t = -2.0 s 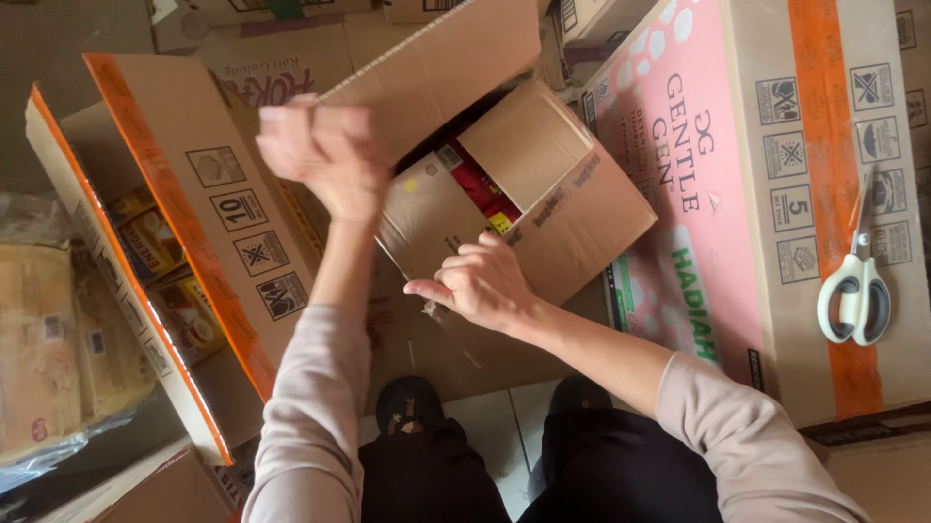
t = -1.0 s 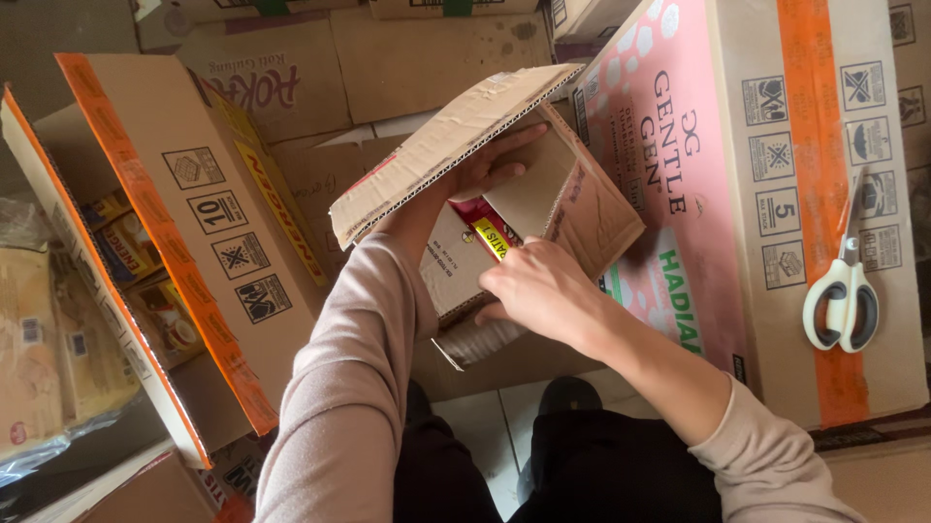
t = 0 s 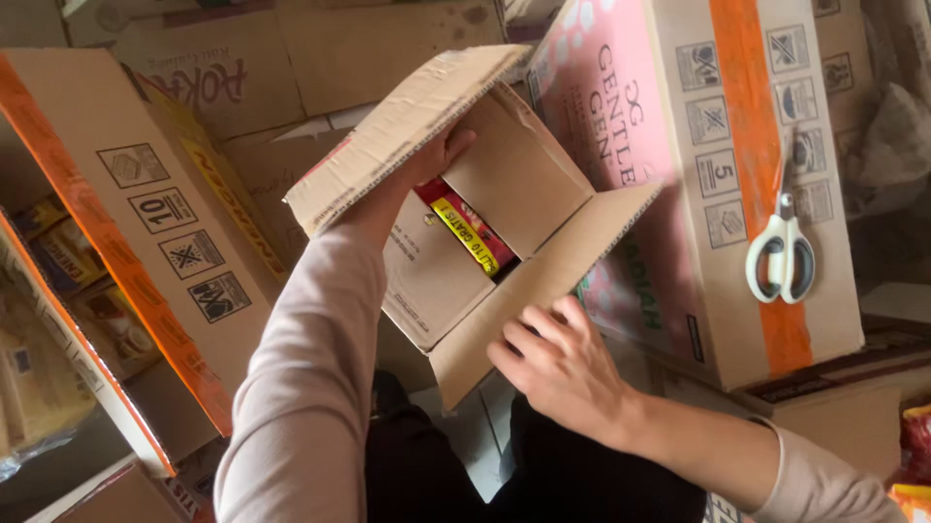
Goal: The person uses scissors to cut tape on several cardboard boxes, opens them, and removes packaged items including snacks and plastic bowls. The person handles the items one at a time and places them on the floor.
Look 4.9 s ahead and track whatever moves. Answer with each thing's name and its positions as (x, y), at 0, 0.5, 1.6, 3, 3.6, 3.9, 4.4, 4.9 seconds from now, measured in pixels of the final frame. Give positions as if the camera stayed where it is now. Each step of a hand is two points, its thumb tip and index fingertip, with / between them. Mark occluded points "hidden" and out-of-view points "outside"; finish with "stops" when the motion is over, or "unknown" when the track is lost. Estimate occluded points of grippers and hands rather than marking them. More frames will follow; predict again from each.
cardboard box of red Beng-Beng drink sachets: (460, 221) (451, 220) (424, 245) (446, 239) (422, 247) (429, 246) (408, 190) (331, 98)
left hand: (469, 132)/(460, 85) (485, 277)/(473, 247) (376, 325)/(336, 304) (363, 322)/(336, 250) (254, 250)/(164, 167) (257, 267)/(216, 299) (235, 189)/(191, 199) (125, 41)/(61, 36)
right hand: (513, 361)/(504, 353) (549, 321)/(537, 296) (439, 372)/(452, 359) (567, 338)/(566, 321) (582, 278)/(611, 203) (598, 218)/(643, 235) (575, 128)/(620, 157) (525, 97)/(551, 136)

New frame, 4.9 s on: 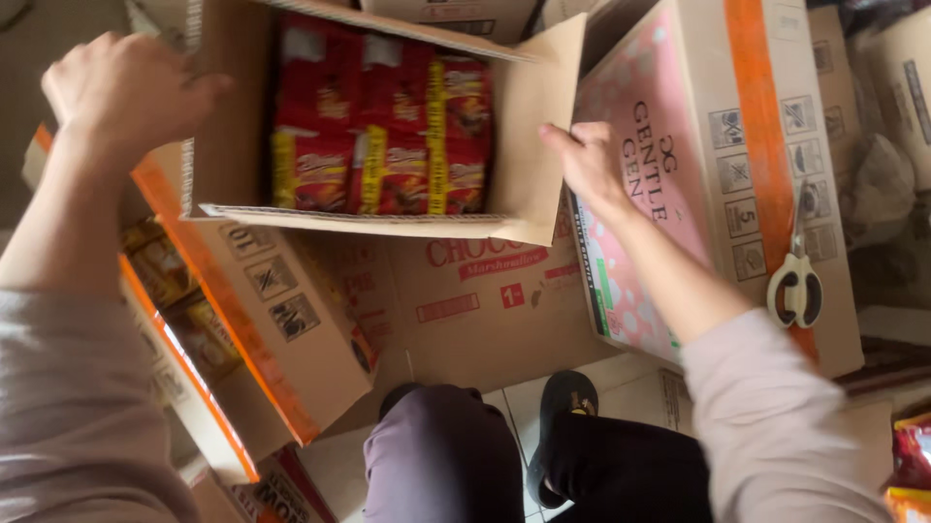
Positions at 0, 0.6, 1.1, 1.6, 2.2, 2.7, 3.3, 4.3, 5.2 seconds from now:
cardboard box of red Beng-Beng drink sachets: (381, 128) (343, 126) (459, 138) stops
white-handled scissors: (796, 261) (796, 261) (840, 326) (869, 321) outside (839, 353) (860, 465) (655, 511) (669, 502)
pink Gentle Gen box with orange tape: (713, 182) (713, 182) (713, 182) (741, 227) (701, 203) (647, 194) (643, 204) (640, 243) (645, 249)
left hand: (223, 82)/(170, 79) (179, 68)/(171, 80) (611, 186)/(599, 185) (717, 433)/(776, 396) (679, 391)/(720, 339) (566, 384)/(603, 331) (548, 379)/(583, 340) (577, 391)/(592, 357) (581, 394)/(592, 362)
right hand: (544, 126)/(567, 158) (682, 224)/(684, 218) (800, 343)/(831, 340) (827, 344)/(849, 348) (863, 336)/(840, 325) (755, 369)/(730, 359) (749, 438)/(747, 422) outside outside

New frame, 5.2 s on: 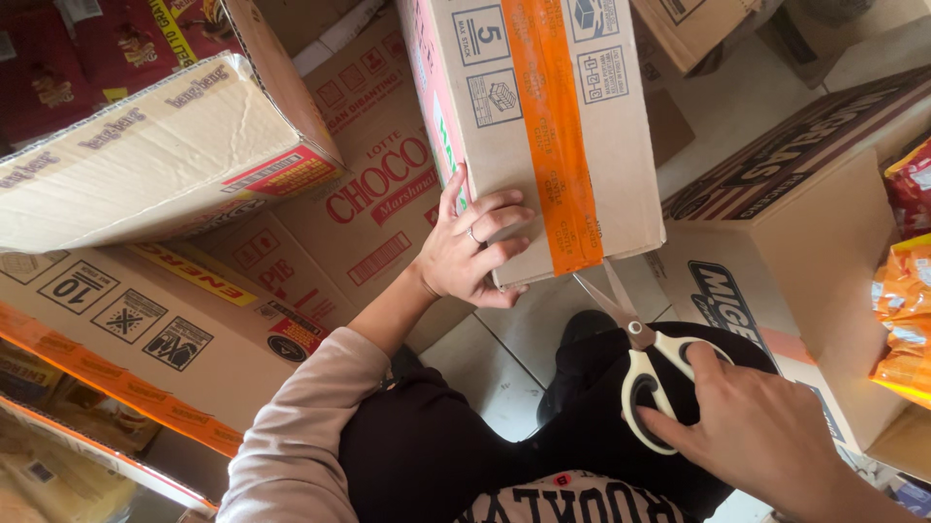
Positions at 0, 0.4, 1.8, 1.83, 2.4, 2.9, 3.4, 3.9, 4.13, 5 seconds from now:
white-handled scissors: (646, 352) (633, 354) (642, 350) (643, 349) (635, 363) (599, 381) (587, 375) (589, 367) (587, 364) (586, 340)
pink Gentle Gen box with orange tape: (535, 80) (533, 80) (521, 77) (522, 76) (525, 79) (518, 79) (516, 93) (518, 96) stops
left hand: (525, 281)/(518, 245) (525, 285)/(521, 249) (526, 284)/(519, 251) (527, 283)/(519, 251) (564, 275)/(567, 229) (565, 265)/(577, 259) (554, 284)/(562, 255) (553, 309)/(550, 231) (550, 309)/(546, 235) (519, 241)/(533, 222)
right hand: (653, 413)/(708, 373) (620, 417)/(686, 384) (650, 389)/(680, 392) (649, 389)/(680, 391) (631, 416)/(608, 409) (629, 418)/(578, 435) (593, 387)/(581, 423) (591, 384)/(584, 418) (581, 388)/(582, 414) (570, 362)/(576, 386)

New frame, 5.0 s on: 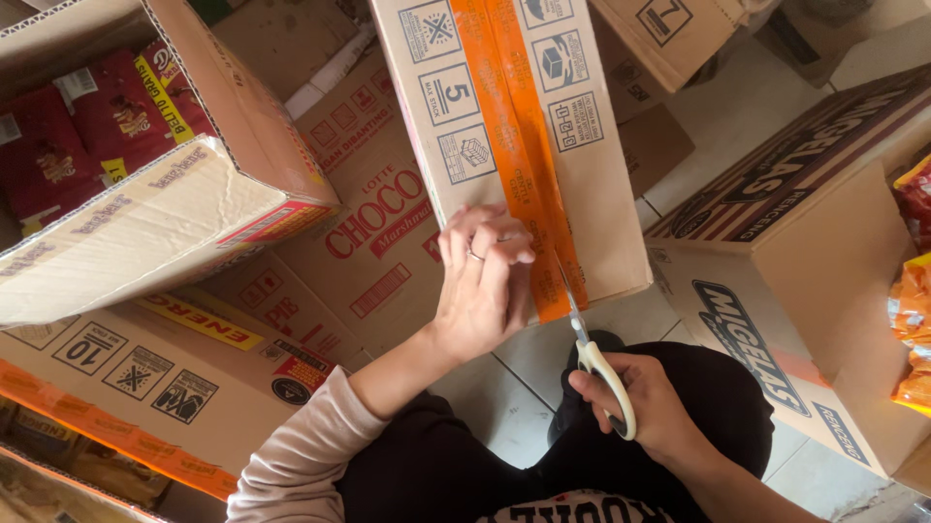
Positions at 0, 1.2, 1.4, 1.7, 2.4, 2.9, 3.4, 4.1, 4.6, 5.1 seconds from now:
white-handled scissors: (589, 353) (596, 325) (598, 329) (613, 340) (745, 182) outside outside outside stops
pink Gentle Gen box with orange tape: (509, 123) (509, 129) (507, 123) (507, 128) (494, 100) (508, 68) (507, 63) (504, 55) (506, 48) (497, 35)
left hand: (514, 263)/(526, 247) (512, 240)/(520, 225) (517, 238)/(524, 224) (526, 237)/(534, 222) (543, 209)/(577, 174) (543, 183)/(559, 163) (543, 203)/(559, 173) (535, 185)/(530, 182) (527, 173)/(527, 174) (527, 160)/(527, 158)
right hand: (575, 377)/(583, 399) (615, 352)/(597, 375) (619, 363)/(601, 378) (641, 374)/(608, 387) (776, 244)/(678, 266) outside outside (553, 37)/outside (565, 33)/(561, 15) (585, 50)/(584, 66)

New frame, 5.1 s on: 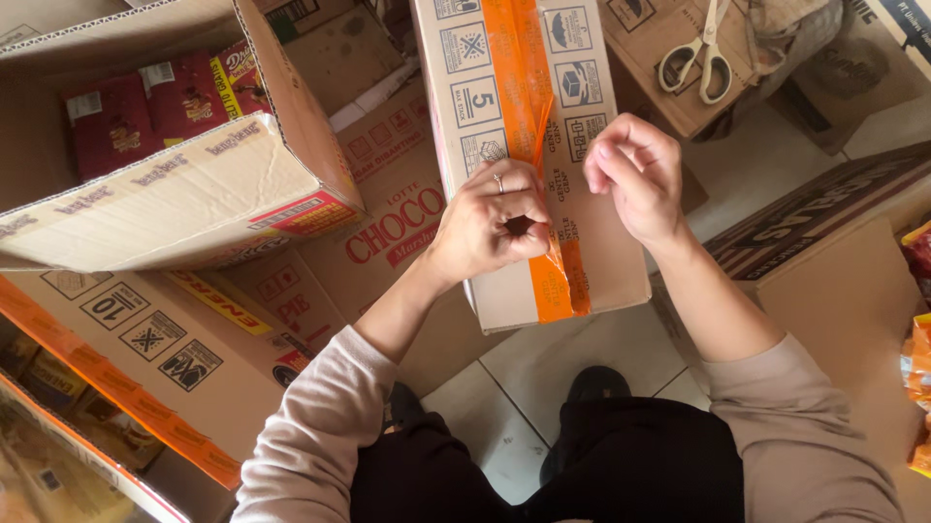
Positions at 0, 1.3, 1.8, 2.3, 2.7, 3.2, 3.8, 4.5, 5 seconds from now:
white-handled scissors: (704, 49) (692, 48) (706, 16) (574, 167) (603, 206) (582, 203) (563, 208) (576, 189) (572, 183)
pink Gentle Gen box with orange tape: (524, 123) (516, 90) (516, 92) (505, 96) (495, 96) (514, 126) (511, 147) stops
left hand: (540, 230)/(538, 228) (522, 209)/(580, 175) (530, 194)/(554, 162) (519, 189)/(517, 183) (517, 192)/(506, 196) (522, 210)/(512, 214) (524, 213)/(512, 217) (526, 243)/(517, 249) (520, 229)/(505, 220)
right hand: (600, 144)/(599, 156) (667, 66)/(699, 79) (695, 46)/(686, 53) (602, 204)/(572, 216) (655, 192)/(602, 262) (610, 190)/(588, 253) (563, 204)/(574, 238) (573, 181)/(591, 217) (570, 175)/(587, 210)

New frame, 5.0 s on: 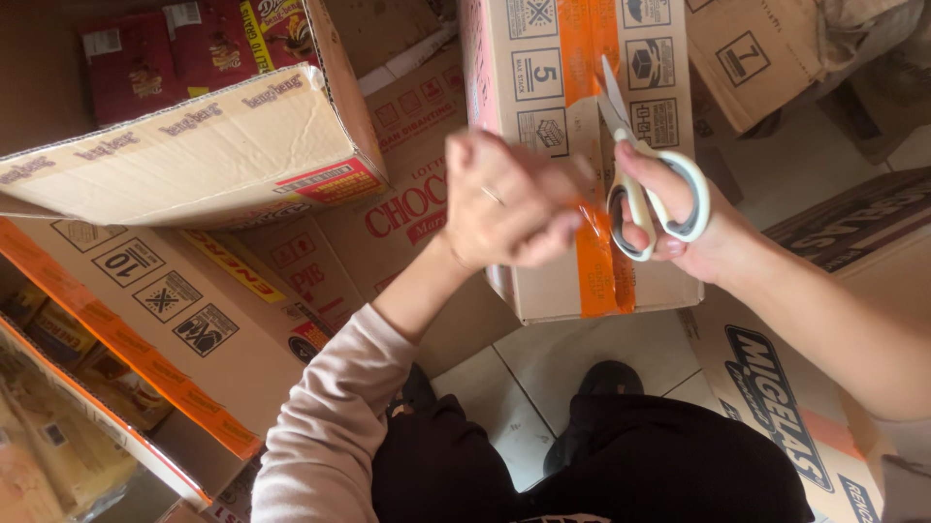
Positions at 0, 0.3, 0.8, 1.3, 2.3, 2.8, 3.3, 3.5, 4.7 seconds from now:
white-handled scissors: (634, 157) (634, 147) (793, 100) (747, 59) (760, 57) stops
pink Gentle Gen box with orange tape: (585, 102) (583, 95) (588, 84) (535, 63) (518, 45) (512, 50) (543, 28) (544, 32) (594, 89)
left hand: (573, 198)/(558, 187) (590, 177)/(579, 172) (600, 192)/(603, 161) (602, 208)/(584, 153) (597, 218)/(549, 170) (597, 208)/(546, 185) (502, 160)/(481, 164) (499, 165)/(479, 161) (506, 197)/(483, 182)
right hand: (628, 150)/(635, 191) (625, 134)/(643, 188) (745, 132)/(744, 151) (740, 65)/(775, 57) outside (571, 2)/outside (534, 70)/outside (560, 81)/outside (744, 67)/(715, 49)

